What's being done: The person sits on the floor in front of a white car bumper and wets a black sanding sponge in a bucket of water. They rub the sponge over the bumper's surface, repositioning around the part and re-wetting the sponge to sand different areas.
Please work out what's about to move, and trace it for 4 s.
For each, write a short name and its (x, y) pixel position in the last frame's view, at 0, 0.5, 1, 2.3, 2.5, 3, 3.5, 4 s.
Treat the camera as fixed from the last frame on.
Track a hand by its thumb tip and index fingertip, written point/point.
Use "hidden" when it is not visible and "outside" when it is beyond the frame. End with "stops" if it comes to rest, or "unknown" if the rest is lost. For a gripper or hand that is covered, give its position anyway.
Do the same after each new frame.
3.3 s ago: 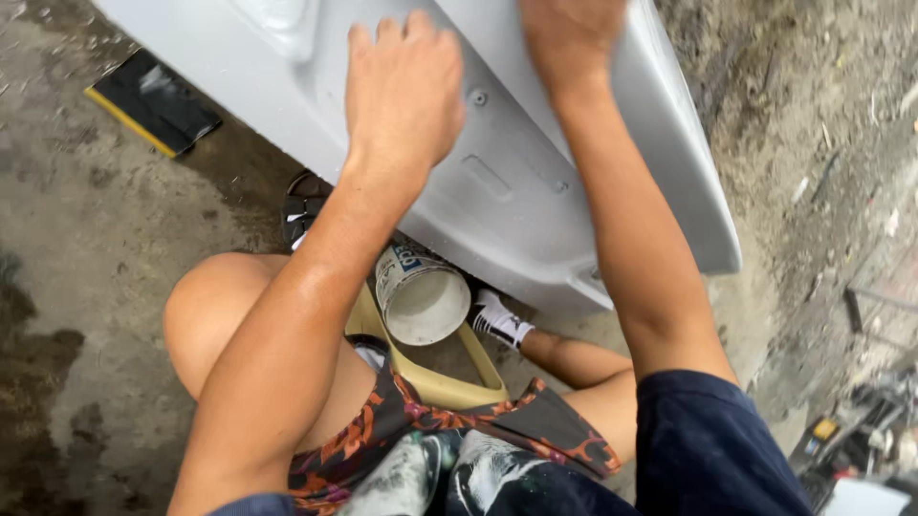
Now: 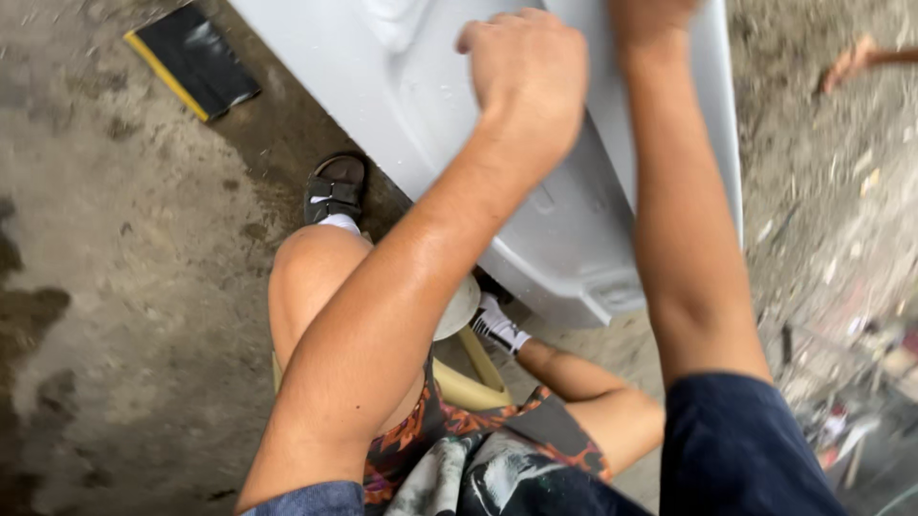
black sanding sponge: hidden hidden (620, 145) (673, 175) (695, 181) (674, 224) (691, 256) (679, 261)
left hand: (534, 100)/(533, 67) (502, 101)/(504, 100) (559, 97)/(546, 78) (652, 183)/(688, 197) (659, 196)/(692, 203) (649, 228)/(685, 235) (675, 257)/(679, 271) (659, 261)/(672, 275)

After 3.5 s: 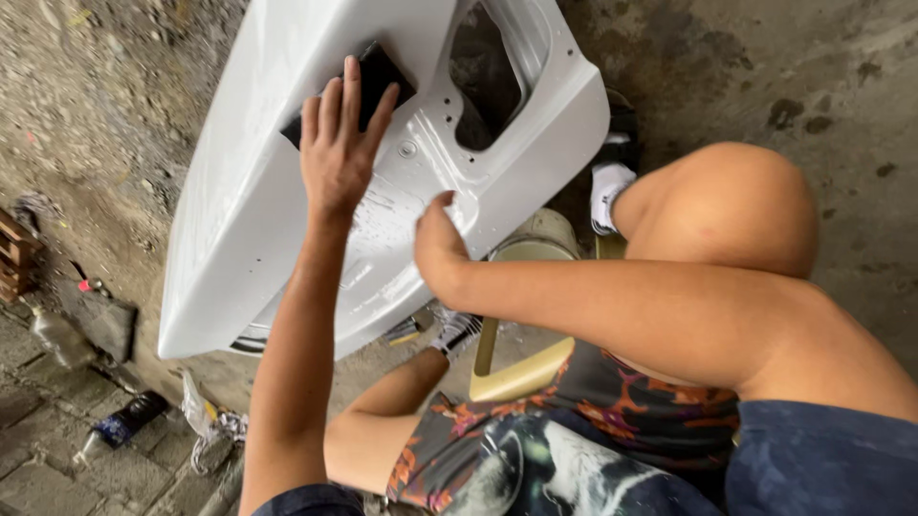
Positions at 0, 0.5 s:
black sanding sponge: (350, 97) (368, 102)
left hand: (365, 114)/(386, 83) (385, 125)/(394, 97)
right hand: (451, 256)/(438, 232) (447, 276)/(430, 251)

